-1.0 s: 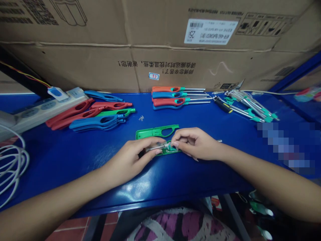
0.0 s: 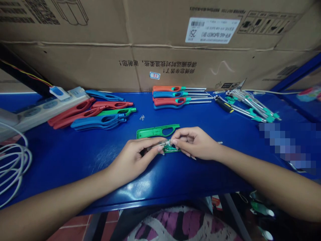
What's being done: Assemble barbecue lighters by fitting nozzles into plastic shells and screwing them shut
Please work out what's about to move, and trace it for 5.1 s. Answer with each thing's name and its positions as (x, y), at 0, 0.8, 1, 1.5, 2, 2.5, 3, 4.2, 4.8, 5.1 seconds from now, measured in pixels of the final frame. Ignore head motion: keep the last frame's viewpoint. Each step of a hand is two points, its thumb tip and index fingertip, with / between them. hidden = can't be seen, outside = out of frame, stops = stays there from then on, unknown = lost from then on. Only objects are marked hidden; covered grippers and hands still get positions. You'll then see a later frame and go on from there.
green lighter shell base half: (169, 150) (169, 150) (169, 150) (169, 150) (169, 150) (169, 150) (169, 150) (159, 150) (164, 149) (165, 148)
metal nozzle assembly with teal trigger and clear tank: (170, 143) (167, 140) (167, 140) (168, 139) (167, 139) (167, 140) (166, 146) (164, 147) (169, 146) (169, 147)
left hand: (162, 147)/(168, 143) (162, 147)/(166, 142) (163, 145)/(167, 141) (163, 144)/(167, 140) (162, 145)/(165, 139) (161, 146)/(166, 139) (155, 154)/(157, 152) (153, 153)/(155, 152) (158, 158)/(170, 153) (156, 157)/(171, 153)
right hand: (170, 142)/(173, 146) (168, 139)/(172, 141) (167, 142)/(171, 141) (167, 140)/(172, 141) (168, 139)/(171, 140) (168, 142)/(171, 142) (175, 140)/(170, 139) (175, 159)/(163, 153) (178, 151)/(177, 150) (179, 149)/(177, 151)

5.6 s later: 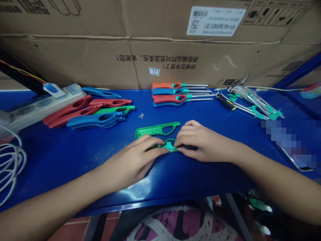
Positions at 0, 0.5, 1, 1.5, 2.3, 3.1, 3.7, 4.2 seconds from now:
green lighter shell cover half: (157, 129) (157, 129) (157, 129) (157, 129) (167, 133) (165, 147) (165, 145) (164, 142)
metal nozzle assembly with teal trigger and clear tank: (170, 145) (169, 147) (169, 147) (172, 145) (174, 146) (174, 144) (172, 142) (221, 130)
left hand: (156, 156)/(171, 153) (157, 155)/(171, 152) (158, 155)/(171, 153) (159, 155)/(169, 151) (153, 145)/(159, 133) (154, 156)/(157, 149) (156, 155)/(157, 146) (157, 149)/(160, 144)
right hand: (179, 150)/(176, 151) (177, 150)/(176, 152) (177, 149)/(176, 151) (185, 127)/(179, 126) (182, 130)/(174, 123) (175, 153)/(170, 141) (176, 151)/(168, 141) (176, 144)/(173, 140)

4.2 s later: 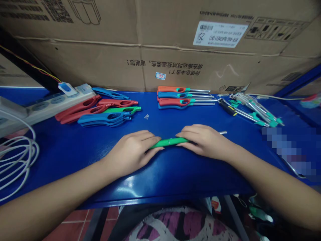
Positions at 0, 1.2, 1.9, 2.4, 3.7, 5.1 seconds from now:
metal nozzle assembly with teal trigger and clear tank: (222, 133) (225, 138) (186, 133) hidden hidden (183, 140)
black and yellow screwdriver: (227, 108) (227, 108) (227, 108) (227, 108) (227, 108) (168, 106)
left hand: (162, 148)/(164, 143) (167, 155)/(165, 145) (159, 144)/(161, 136) (160, 145)/(162, 136) (165, 149)/(167, 136) (162, 150)/(166, 138)
right hand: (180, 145)/(176, 140) (178, 152)/(170, 144) (184, 141)/(182, 131) (184, 137)/(182, 135) (183, 140)/(188, 139) (168, 106)/(166, 105)

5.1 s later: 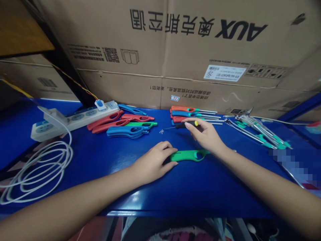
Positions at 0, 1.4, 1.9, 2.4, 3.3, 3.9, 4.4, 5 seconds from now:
green lighter shell cover half: (187, 155) (193, 153) (193, 153) (193, 153) (193, 153) (193, 158) stops
green lighter shell base half: (187, 159) (193, 156) (193, 156) (193, 156) (193, 156) (195, 161) stops
metal nozzle assembly with teal trigger and clear tank: (197, 155) (200, 154) (200, 154) hidden hidden (238, 153) stops
black and yellow screwdriver: (188, 125) (208, 130) (209, 133) (213, 143) (213, 128) (206, 136) (207, 137) (205, 140)
small metal screw: hidden (176, 146) (178, 153) (187, 167) (187, 151) (185, 156) stops
left hand: (177, 163)/(180, 152) (176, 149)/(178, 149) (178, 156)/(181, 156) (187, 172)/(187, 173) (178, 163)/(181, 149) (182, 167)/(184, 155) (182, 169)/(184, 156) (183, 170)/(184, 157)
right hand: (185, 124)/(182, 122) (215, 119)/(208, 125) (213, 122)/(208, 128) (206, 146)/(209, 126) (201, 137)/(215, 112) (196, 145)/(207, 120) (197, 146)/(209, 122) (195, 151)/(209, 126)

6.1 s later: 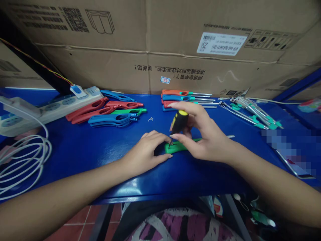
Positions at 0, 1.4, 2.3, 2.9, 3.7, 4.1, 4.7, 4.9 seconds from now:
black and yellow screwdriver: (179, 123) (185, 124) (187, 124) (184, 130) (182, 122) (183, 123) (182, 124) (186, 128)
right hand: (174, 138)/(169, 108) (182, 123)/(172, 106) (182, 132)/(173, 111) (178, 139)/(169, 120) (190, 120)/(171, 103) (185, 124)/(173, 108) (190, 123)/(170, 110) (181, 134)/(172, 116)

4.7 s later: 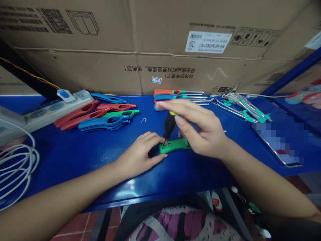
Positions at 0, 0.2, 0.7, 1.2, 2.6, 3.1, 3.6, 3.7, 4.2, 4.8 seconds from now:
green lighter shell cover half: (178, 145) (177, 145) (177, 149) (169, 151) (177, 146) (176, 124) (175, 113) stops
green lighter shell base half: (178, 148) (177, 148) (177, 152) (169, 153) (177, 149) (176, 127) (175, 115) stops
metal nozzle assembly with teal trigger and clear tank: hidden hidden hidden (235, 148) (204, 139) (198, 120) (194, 109) stops
black and yellow screwdriver: (170, 124) (174, 127) (170, 126) (166, 135) (233, 83) (241, 88) (224, 105) (224, 105) (228, 102) (219, 103)
left hand: (166, 154)/(167, 146) (167, 154)/(168, 146) (167, 154)/(168, 147) (168, 153)/(167, 147) (163, 152)/(164, 147) (162, 131)/(162, 128) (162, 118)/(162, 115) (162, 118)/(162, 114) (165, 116)/(162, 113) (169, 116)/(170, 104)
right hand: (178, 122)/(157, 111) (170, 133)/(159, 117) (178, 128)/(157, 116) (161, 142)/(152, 127) (219, 87)/(224, 72) (231, 90)/(236, 86) (219, 110)/(220, 108) (221, 109)/(221, 107) (224, 105)/(223, 104) (213, 104)/(211, 102)

